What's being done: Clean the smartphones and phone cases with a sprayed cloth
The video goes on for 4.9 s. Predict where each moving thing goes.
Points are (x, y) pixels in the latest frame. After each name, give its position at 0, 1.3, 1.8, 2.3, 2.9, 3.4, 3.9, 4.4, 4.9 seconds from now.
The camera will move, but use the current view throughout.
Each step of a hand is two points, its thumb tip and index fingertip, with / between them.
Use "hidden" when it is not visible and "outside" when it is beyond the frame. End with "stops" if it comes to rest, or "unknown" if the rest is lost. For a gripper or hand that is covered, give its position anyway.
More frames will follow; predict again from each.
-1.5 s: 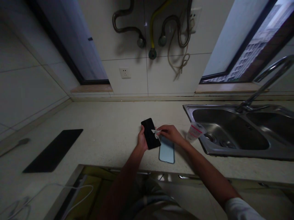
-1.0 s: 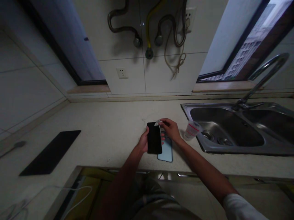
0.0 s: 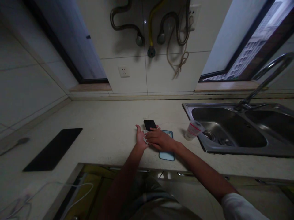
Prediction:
white smartphone: (152, 130) (150, 132) (153, 138) (151, 135) (149, 132) (152, 137) (153, 137) (155, 140) (146, 131)
small white cleaning wipe: (146, 139) (151, 135) (153, 131) (151, 132) (145, 147) (149, 133) (152, 119) (152, 123) (146, 136)
left hand: (138, 124)/(153, 124) (147, 124)/(150, 125) (148, 125)/(154, 125) unknown
right hand: (149, 144)/(146, 145) (151, 134)/(152, 134) (154, 130)/(151, 130) (153, 130)/(148, 127) (149, 150)/(144, 149) (156, 128)/(152, 124) (156, 127)/(151, 120) (153, 128)/(149, 125) (150, 148)/(142, 147)

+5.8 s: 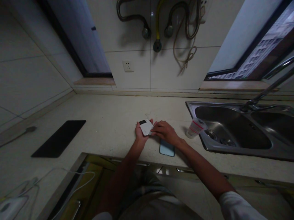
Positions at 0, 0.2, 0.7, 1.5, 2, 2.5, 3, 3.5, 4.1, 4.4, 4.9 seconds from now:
white smartphone: (147, 127) (147, 127) (149, 127) (153, 131) (156, 137) (157, 139) (152, 129) (145, 129) stops
small white cleaning wipe: (152, 131) (154, 130) (153, 135) (157, 123) (160, 123) (157, 126) (153, 128) (149, 131) (152, 130) (153, 134) (151, 133)
left hand: (139, 122)/(148, 118) (138, 121)/(147, 118) (139, 119)/(148, 118) (148, 120)/(156, 122) (152, 121)/(165, 127) (146, 121)/(160, 123) (145, 119)/(150, 120) (137, 122)/(147, 119) stops
right hand: (151, 135)/(150, 133) (154, 133)/(152, 132) (153, 137)/(152, 137) (158, 123)/(156, 122) (161, 120)/(159, 120) (152, 130)/(147, 130) (153, 144)/(147, 148) (151, 138)/(149, 137) (154, 136)/(151, 135) (157, 137)/(149, 132) (153, 138)/(150, 138)

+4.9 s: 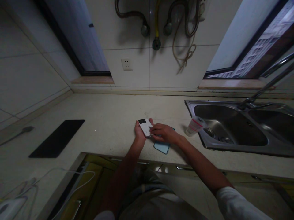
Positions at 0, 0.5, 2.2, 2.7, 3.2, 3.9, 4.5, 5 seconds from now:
white smartphone: (146, 127) (146, 127) (151, 135) (148, 128) (148, 129) (148, 123) (141, 130) (138, 130)
small white cleaning wipe: (151, 131) (152, 130) (162, 118) (157, 122) (156, 125) hidden hidden hidden
left hand: (138, 121)/(148, 119) (138, 120)/(148, 118) (153, 120)/(157, 125) (144, 118)/(152, 120) (141, 117)/(147, 115) (147, 121)/(147, 119) (141, 126)/(139, 123) (138, 126)/(136, 123)
right hand: (153, 136)/(150, 137) (153, 137)/(150, 137) (161, 118)/(159, 117) (159, 120)/(157, 116) (158, 123)/(154, 121) (154, 125)/(151, 126) (156, 122)/(154, 124) (160, 119)/(158, 120)

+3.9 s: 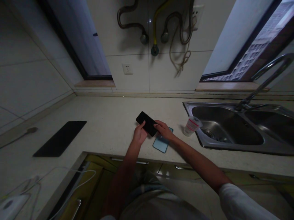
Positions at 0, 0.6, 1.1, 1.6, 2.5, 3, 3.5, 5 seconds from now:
white smartphone: (147, 123) (141, 130) (138, 131) (138, 132) (136, 133) (146, 135) (151, 134) (153, 131)
light blue phone case: (163, 140) (163, 140) (163, 140) (163, 140) (160, 143) (154, 136) (155, 135) (152, 131)
left hand: (146, 121)/(146, 120) (141, 126)/(139, 124) (138, 127)/(136, 124) (139, 127)/(137, 124) (137, 128)/(135, 124) (144, 129)/(141, 124) (148, 130)/(147, 125) unknown
right hand: (153, 125)/(150, 126) (155, 122)/(153, 124) (159, 119)/(157, 121) (163, 119)/(165, 113) (166, 133)/(166, 130) (159, 126)/(160, 127) (157, 128)/(157, 128) (155, 127)/(154, 130)

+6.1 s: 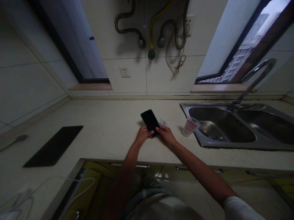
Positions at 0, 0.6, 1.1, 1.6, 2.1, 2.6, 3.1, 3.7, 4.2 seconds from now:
white smartphone: (151, 123) (139, 134) (140, 135) (142, 136) (141, 136) (141, 136) (140, 134) (142, 127) (144, 124)
light blue phone case: (151, 123) (139, 134) (140, 135) (142, 137) (141, 136) (141, 136) (140, 135) (142, 128) (146, 124)
small white cleaning wipe: (163, 123) (163, 123) (163, 125) (166, 128) stops
left hand: (155, 130)/(151, 127) (137, 128)/(137, 126) (137, 128)/(137, 127) (141, 132)/(137, 129) (132, 146)/(127, 153) (134, 139)/(132, 141) (145, 130)/(138, 129) (145, 124)/(139, 123) (143, 117)/(141, 119)
right hand: (156, 129)/(157, 131) (153, 136)/(156, 142) (167, 131)/(164, 130) (165, 145)/(162, 143) (159, 154)/(156, 155) (159, 153)/(156, 154) (160, 151)/(157, 150) (154, 138)/(153, 138) (146, 129)/(145, 127)

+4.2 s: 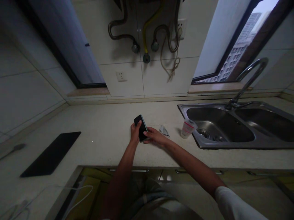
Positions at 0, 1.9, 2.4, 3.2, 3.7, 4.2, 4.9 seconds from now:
white smartphone: (142, 128) (146, 124) (147, 127) (144, 129) (146, 132) (146, 133) (149, 136)
light blue phone case: (143, 127) (147, 123) (147, 126) (144, 128) (146, 130) (147, 131) (153, 125)
left hand: (140, 121)/(139, 123) (154, 133)/(145, 123) (151, 137)/(148, 128) (146, 140)/(147, 132) (148, 142)/(151, 133) (147, 142)/(150, 135) (149, 138)/(150, 135)

